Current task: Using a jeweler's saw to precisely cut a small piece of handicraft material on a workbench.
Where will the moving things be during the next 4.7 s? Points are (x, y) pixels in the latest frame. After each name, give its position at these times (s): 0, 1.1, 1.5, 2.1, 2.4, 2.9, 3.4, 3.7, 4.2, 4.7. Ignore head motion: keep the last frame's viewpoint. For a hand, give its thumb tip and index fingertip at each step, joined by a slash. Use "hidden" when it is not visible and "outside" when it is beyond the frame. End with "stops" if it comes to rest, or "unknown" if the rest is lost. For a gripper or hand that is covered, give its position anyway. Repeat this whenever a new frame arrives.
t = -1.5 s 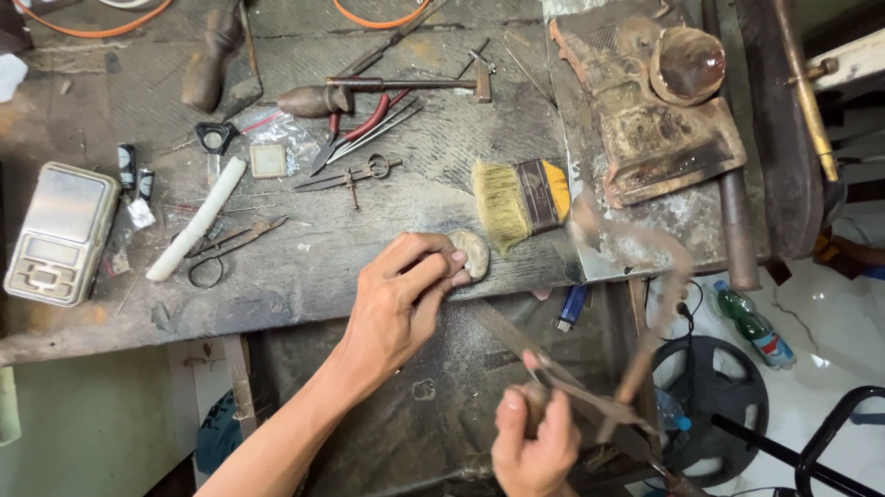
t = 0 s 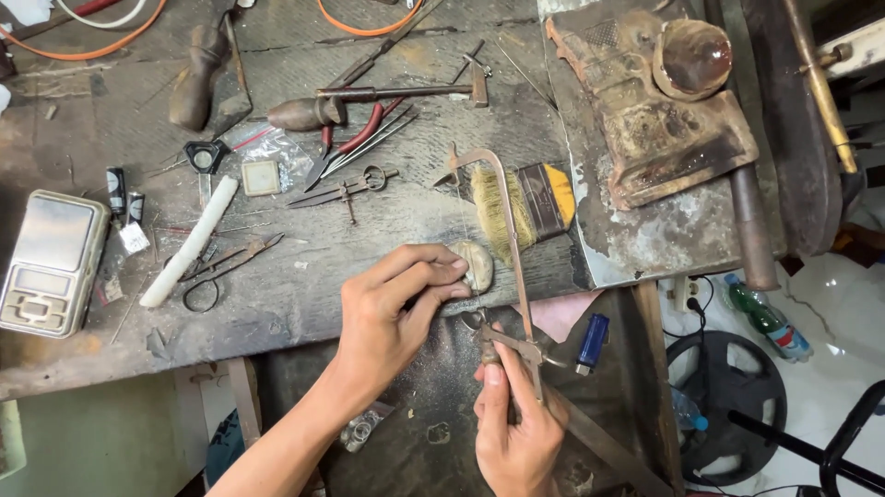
jeweler's saw: (523, 297) (515, 327) (526, 349) (523, 354) (521, 353) (518, 313) (529, 350) (524, 351) (512, 327) (520, 323)
left hand: (463, 280)/(459, 278) (467, 284)/(465, 279) (467, 285)/(463, 286) (467, 285)/(461, 287) (466, 285)/(461, 289) stops
right hand: (493, 372)/(492, 345) (504, 413)/(506, 384) (512, 426)/(513, 395) (516, 436)/(516, 405) (516, 435)/(515, 403) (500, 401)/(506, 366) (511, 431)/(512, 399) (514, 428)/(510, 399) (500, 405)/(505, 375) (503, 406)/(507, 374)

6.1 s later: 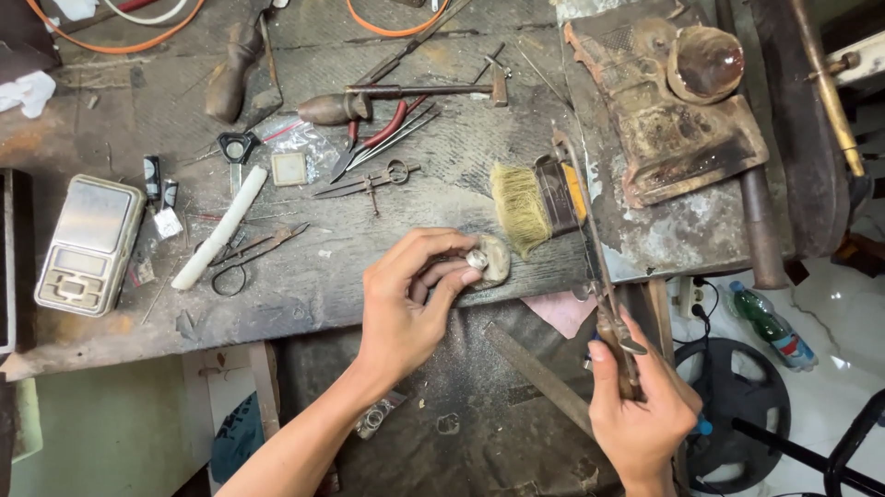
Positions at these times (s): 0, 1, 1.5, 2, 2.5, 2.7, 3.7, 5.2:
jeweler's saw: (603, 283) (622, 287) (625, 290) (625, 299) (622, 300) (584, 314) (623, 308) (539, 291)
small silver ring: (476, 258) (478, 261) (478, 267) (409, 283) (409, 283) (409, 283) (409, 283) hidden
white wax stick: (223, 231) (223, 231) (223, 231) (223, 231) (217, 211) (293, 242) (235, 195) (238, 208)
left hand: (477, 269)/(476, 247) (479, 270)/(476, 265) (495, 285)/(474, 252) (386, 290)/(381, 257) (208, 226)/(200, 217) (285, 287)/(283, 254) (272, 252)/(263, 228) (482, 272)/(485, 265)
right hand: (599, 342)/(622, 318) (597, 361)/(610, 341) (595, 374)/(610, 352) (587, 384)/(609, 349) (561, 411)/(593, 355) (536, 412)/(568, 364) (553, 418)/(591, 373) (512, 374)/(513, 351)

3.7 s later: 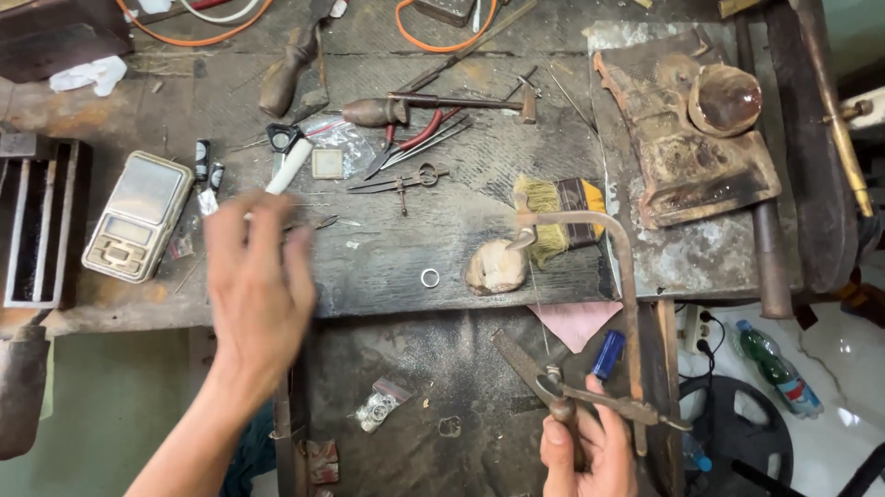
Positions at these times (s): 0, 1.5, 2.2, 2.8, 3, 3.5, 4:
jeweler's saw: (631, 324) (551, 300) (544, 311) (540, 326) (537, 310) (547, 339) (540, 315)
left hand: (306, 237)/(301, 213) (501, 273)/(503, 267) stops
right hand: (555, 426)/(595, 386) (519, 377)/(522, 355) (521, 381)/(521, 363) (524, 393)/(524, 373) (523, 391)/(524, 368) (529, 411)/(530, 384) (529, 396)/(530, 368)

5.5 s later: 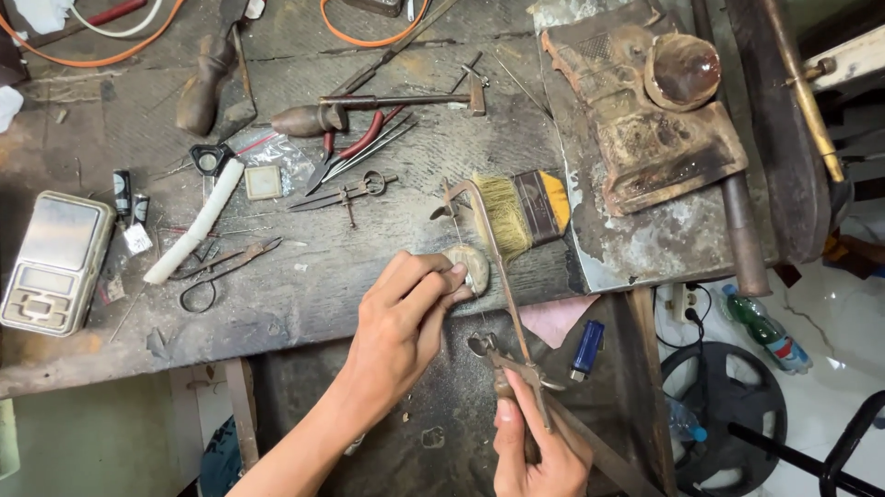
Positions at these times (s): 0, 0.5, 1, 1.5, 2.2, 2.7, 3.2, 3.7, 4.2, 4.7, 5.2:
jeweler's saw: (516, 318) (512, 313) (516, 342) (513, 315) (518, 329) (525, 328) (521, 333) (515, 308) (517, 338) (514, 315) (514, 340)
right hand: (510, 404)/(508, 375) (506, 397)/(505, 370) (518, 419)/(512, 394) (507, 398)/(507, 369) (511, 408)/(513, 383) (524, 412)/(521, 382) (523, 415)/(519, 387) (510, 392)/(509, 361) (518, 416)/(513, 386) (507, 396)/(506, 366) (505, 414)/(504, 388)

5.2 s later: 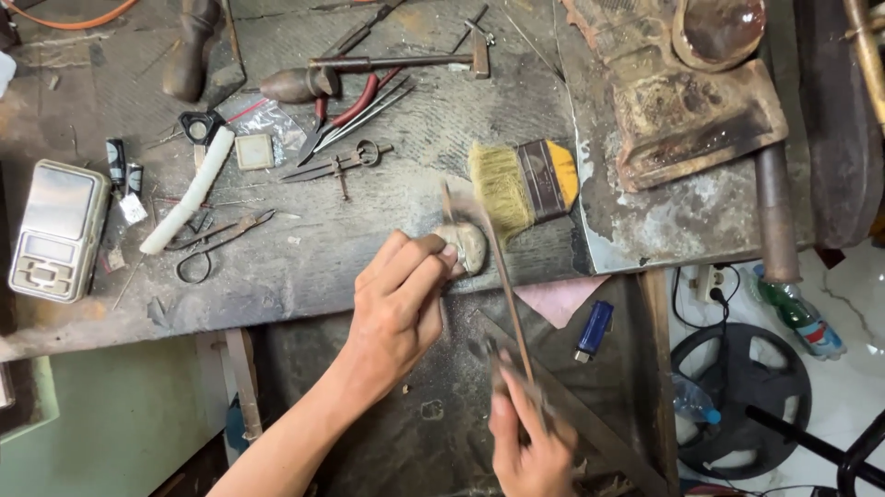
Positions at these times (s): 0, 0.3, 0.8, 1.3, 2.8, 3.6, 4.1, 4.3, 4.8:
jeweler's saw: (514, 320) (511, 310) (515, 301) (513, 329) (510, 295) (504, 287) (496, 280) (503, 275) (495, 273)
right hand: (501, 396)/(501, 369) (493, 389)/(495, 357) (496, 374)/(499, 342) (493, 387)/(498, 357) (493, 377)/(498, 343) (507, 376)/(514, 355) (501, 360)/(503, 340) (501, 355)/(505, 326) (494, 350)/(496, 323)

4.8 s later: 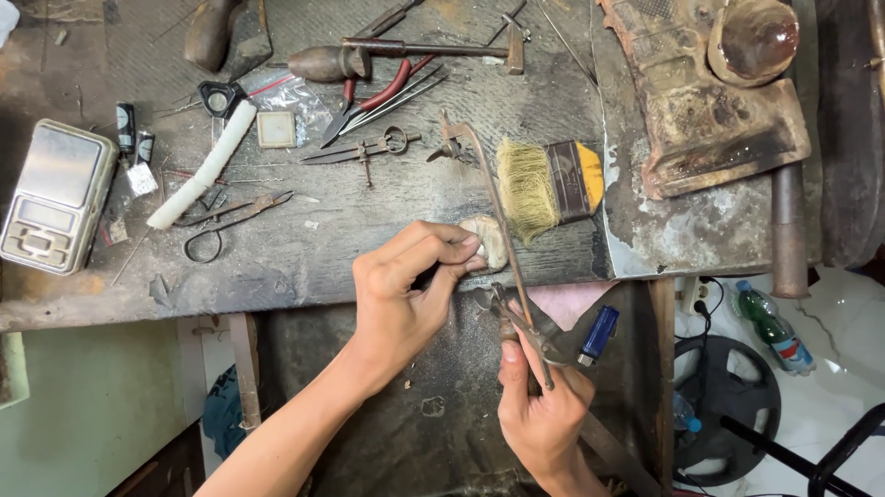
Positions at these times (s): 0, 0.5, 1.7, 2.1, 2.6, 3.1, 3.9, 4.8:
jeweler's saw: (516, 272) (489, 272) (563, 300) (599, 301) (555, 304) (464, 332) (628, 293) (536, 274)
white wax stick: (210, 168) (210, 168) (210, 168) (210, 168) (275, 206) (357, 301) (149, 200) (149, 200)
left hand: (470, 247)/(464, 263) (468, 245)/(458, 266) (480, 257)/(471, 261) (399, 243)/(407, 206) (266, 246)/(268, 209) (345, 300)/(356, 271) (491, 251)/(487, 247) (475, 248)/(464, 260)
right hand: (511, 348)/(514, 322) (506, 351)/(517, 319) (557, 391)/(560, 366) (577, 398)/(579, 366) (542, 405)/(543, 370) (502, 420)/(497, 395) (567, 390)/(581, 353) (526, 362)/(525, 331)

